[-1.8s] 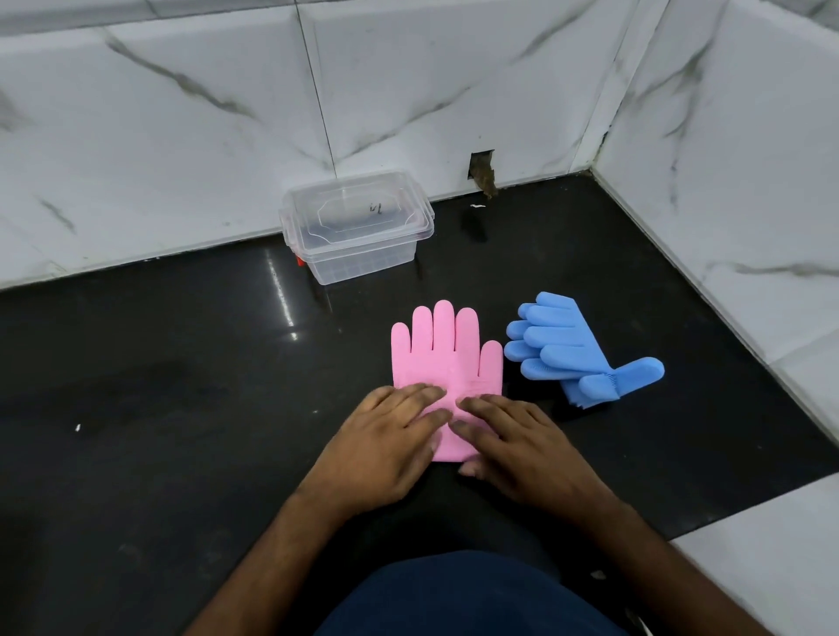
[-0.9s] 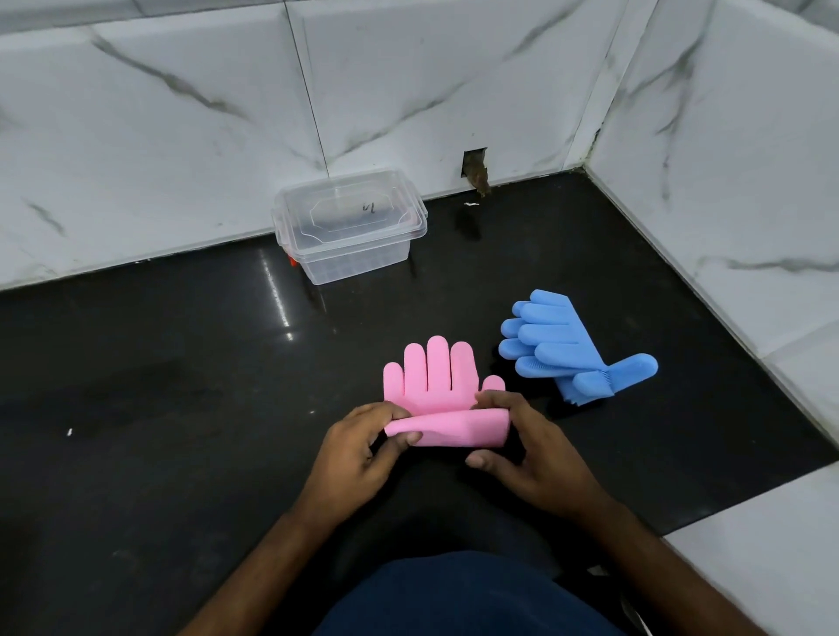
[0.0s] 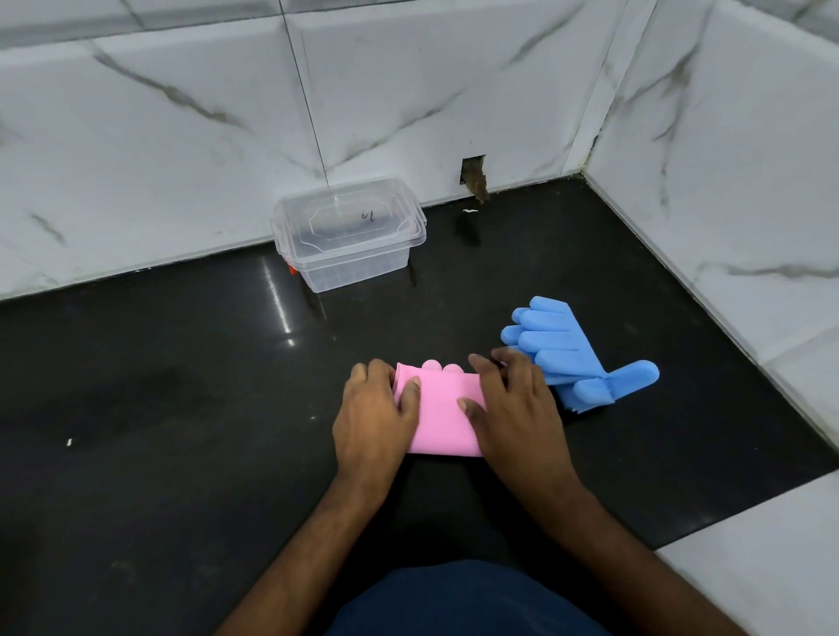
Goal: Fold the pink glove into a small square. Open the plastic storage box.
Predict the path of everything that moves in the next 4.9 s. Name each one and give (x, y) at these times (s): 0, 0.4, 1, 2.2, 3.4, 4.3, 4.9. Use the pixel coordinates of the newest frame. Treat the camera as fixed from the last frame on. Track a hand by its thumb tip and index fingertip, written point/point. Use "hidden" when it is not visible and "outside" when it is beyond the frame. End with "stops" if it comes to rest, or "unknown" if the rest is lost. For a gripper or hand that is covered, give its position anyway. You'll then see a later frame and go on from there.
clear plastic storage box: (351, 249) (351, 249) (351, 249) (351, 249) (373, 250) (408, 286) (409, 292)
clear plastic lid: (350, 220) (350, 220) (350, 220) (350, 220) (366, 224) (402, 260) (318, 283)
left hand: (410, 378)/(392, 380) (409, 378)/(404, 370) (430, 391)/(417, 355) (405, 326)/(380, 290) (327, 244)/(306, 246) (356, 289)/(314, 274) (173, 298)/(226, 282)
right hand: (468, 402)/(476, 362) (445, 416)/(440, 372) (453, 420)/(451, 374) (456, 347)/(469, 293) (416, 213)/(433, 206) (452, 269)/(491, 239) (429, 291)/(396, 244)

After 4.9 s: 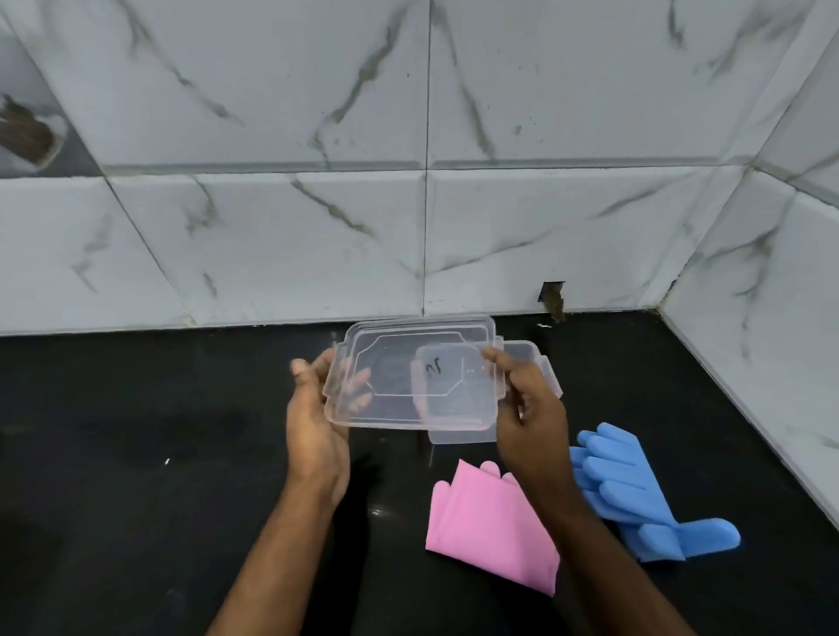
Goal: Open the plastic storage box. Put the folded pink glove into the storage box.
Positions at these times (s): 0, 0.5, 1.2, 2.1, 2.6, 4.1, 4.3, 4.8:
pink rubber glove: (490, 527) (490, 527) (490, 527) (503, 523) (494, 532) (495, 351) (481, 358) (490, 315)
clear plastic lid: (414, 372) (335, 492) (350, 499) (344, 492) stops
left hand: (303, 363)/(336, 354) (282, 435)/(293, 425) (354, 410)/(357, 394) (474, 490)/(442, 473) (486, 492)/(472, 507) (466, 341)/(455, 348) (468, 343)/(475, 357) (480, 311)/(482, 298)
right hand: (505, 398)/(485, 352) (386, 554)/(373, 522) (356, 579)/(366, 575) (529, 534)/(543, 489) (515, 542)/(536, 483) (504, 345)/(519, 333) (493, 352)/(503, 335) (504, 301)/(510, 278)

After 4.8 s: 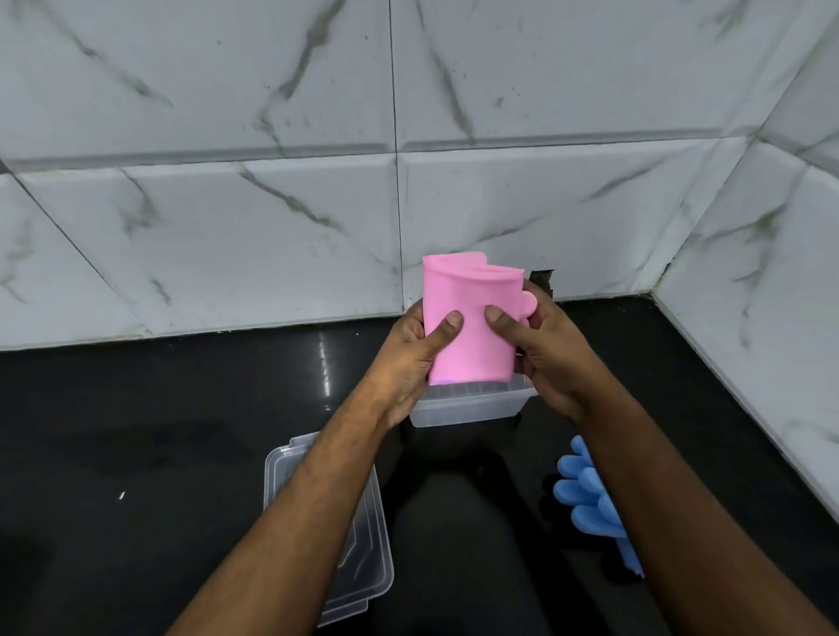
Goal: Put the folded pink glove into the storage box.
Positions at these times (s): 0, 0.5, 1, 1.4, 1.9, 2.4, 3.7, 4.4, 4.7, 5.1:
pink rubber glove: (472, 321) (459, 360) (465, 405) (467, 432) (477, 451) (470, 459) (460, 469) (453, 476) (465, 498) (487, 528)
clear plastic storage box: (469, 396) (469, 396) (466, 426) (474, 441) (489, 450) (489, 454) (485, 460) (487, 458) (488, 479) (488, 479)
left hand: (461, 316)/(464, 300) (442, 354)/(426, 328) (442, 368)/(416, 354) (439, 390)/(410, 397) (445, 416)/(427, 414) (425, 413)/(420, 393) (455, 411)/(447, 396) (446, 411)/(443, 400) (466, 423)/(457, 370) (549, 424)/(558, 378)
right hand: (488, 305)/(493, 276) (470, 348)/(485, 326) (477, 377)/(482, 376) (472, 399)/(476, 393) (457, 411)/(470, 411) (450, 423)/(462, 425) (472, 493)/(478, 447) (460, 499)/(465, 454) (455, 471)/(463, 450) (629, 428)/(624, 431)

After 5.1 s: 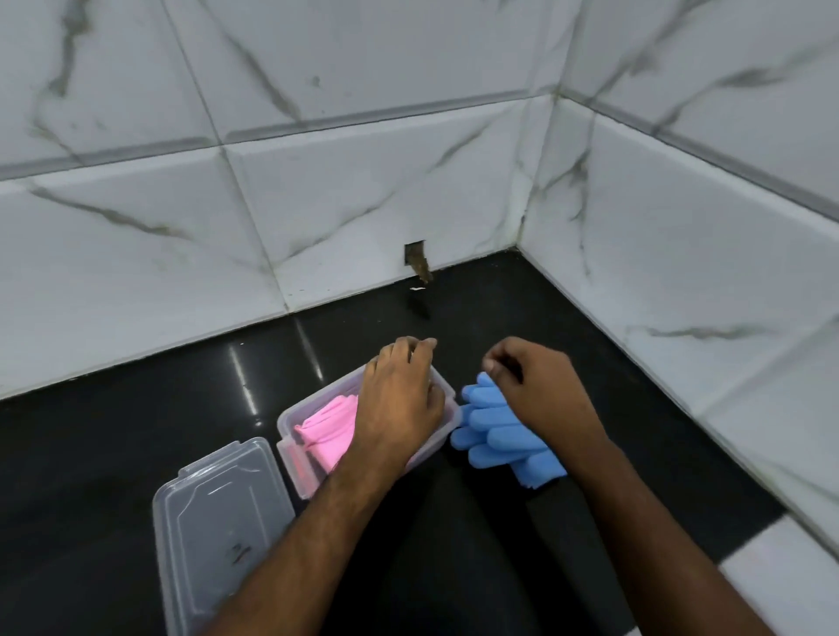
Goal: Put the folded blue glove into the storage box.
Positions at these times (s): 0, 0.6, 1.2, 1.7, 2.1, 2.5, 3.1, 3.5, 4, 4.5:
blue rubber glove: (503, 433) (502, 426) (438, 361) (346, 416) (361, 401) (363, 354) (360, 406) (365, 442) stops
left hand: (430, 381)/(431, 338) (468, 388)/(460, 363) (356, 329)/(447, 361) (353, 392)/(350, 384) (372, 375)/(377, 361) (366, 333)/(378, 304) (366, 389)/(330, 375) (359, 417)/(322, 402) (360, 416)/(352, 383) (359, 416)/(352, 397)
right hand: (493, 366)/(490, 369) (496, 430)/(527, 425) (469, 375)/(463, 339) (364, 458)/(356, 409) (373, 415)/(368, 351) (380, 363)/(385, 301) (380, 399)/(380, 338) (376, 410)/(376, 395) (366, 417)/(344, 379) (370, 412)/(361, 385)

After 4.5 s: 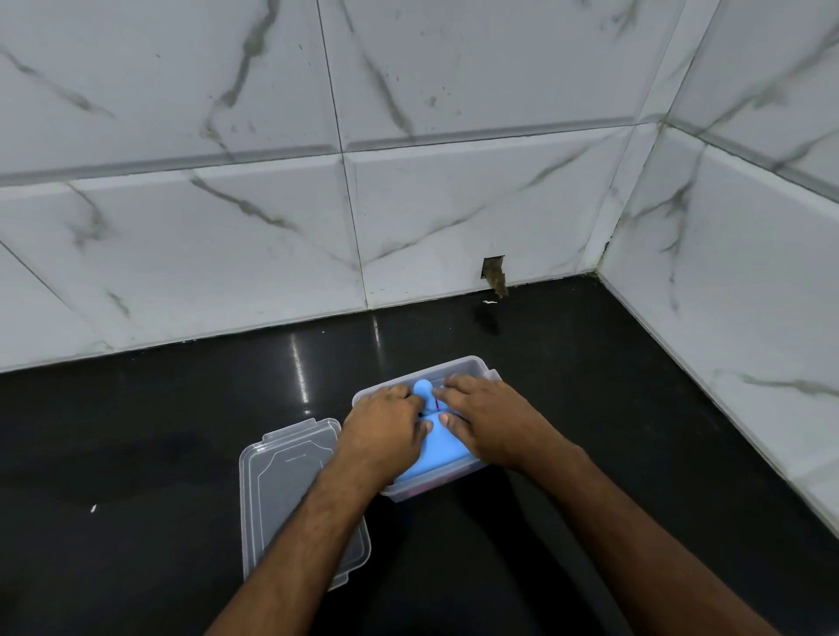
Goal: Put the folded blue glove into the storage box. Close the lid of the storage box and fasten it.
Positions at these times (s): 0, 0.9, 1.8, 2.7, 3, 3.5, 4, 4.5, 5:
pink rubber glove: (419, 490) (419, 490) (419, 490) (419, 490) (419, 490) (419, 490) (419, 490) (382, 404) (385, 390)
blue rubber glove: (435, 441) (438, 427) (438, 427) (438, 427) (438, 427) (438, 427) (438, 427) (434, 424) (433, 412)
clear plastic lid: (299, 504) (288, 530) (272, 469) (438, 405) (441, 398) (429, 416) (430, 419) (433, 419) (430, 409)
left hand: (431, 414)/(424, 395) (286, 489)/(265, 464) (232, 435)/(239, 457) (433, 430)/(405, 389) (401, 390)/(355, 361) (396, 410)/(346, 393) (363, 412)/(374, 418) (367, 407)/(369, 407) (372, 392)/(360, 394)
right hand: (441, 411)/(434, 386) (307, 497)/(299, 485) (327, 483)/(310, 453) (499, 367)/(501, 353) (504, 364)/(498, 349) (484, 377)/(480, 376) (494, 377)/(490, 397) (489, 374)/(476, 380) (494, 367)/(492, 378)

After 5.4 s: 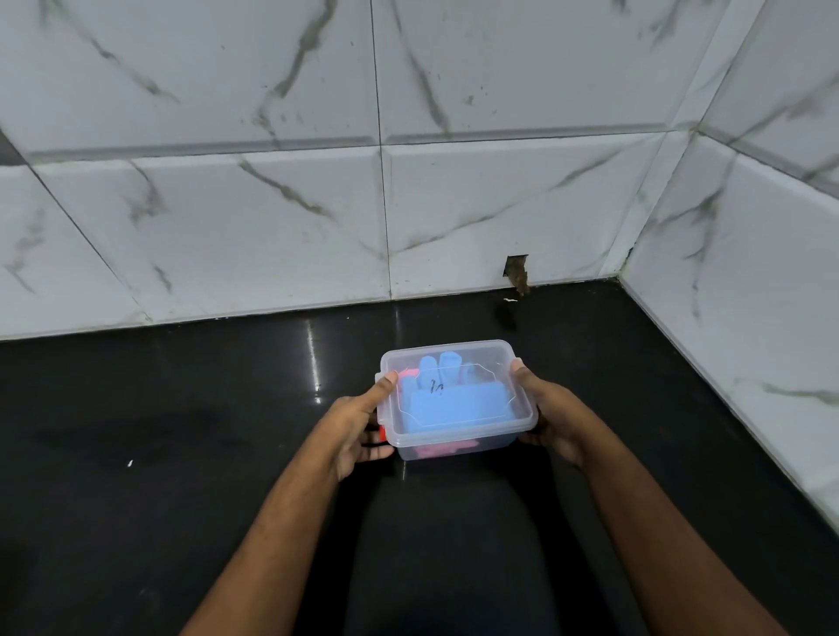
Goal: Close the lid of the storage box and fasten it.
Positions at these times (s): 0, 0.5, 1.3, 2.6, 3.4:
pink rubber glove: (409, 374) (409, 374) (416, 369) (420, 362) (413, 343)
blue rubber glove: (454, 400) (454, 400) (443, 398) (450, 399) (417, 307)
clear plastic storage box: (455, 407) (455, 405) (450, 405) (454, 407) (419, 314)
clear plastic lid: (455, 392) (455, 393) (450, 392) (455, 395) (420, 300)
left hand: (398, 376)/(403, 406) (397, 376)/(371, 397) (399, 366)/(382, 382) (387, 364)/(382, 374) (396, 329)/(386, 297)
right hand: (514, 360)/(498, 386) (510, 366)/(514, 380) (470, 376)/(473, 352) (482, 412)/(493, 378) (443, 329)/(449, 301)

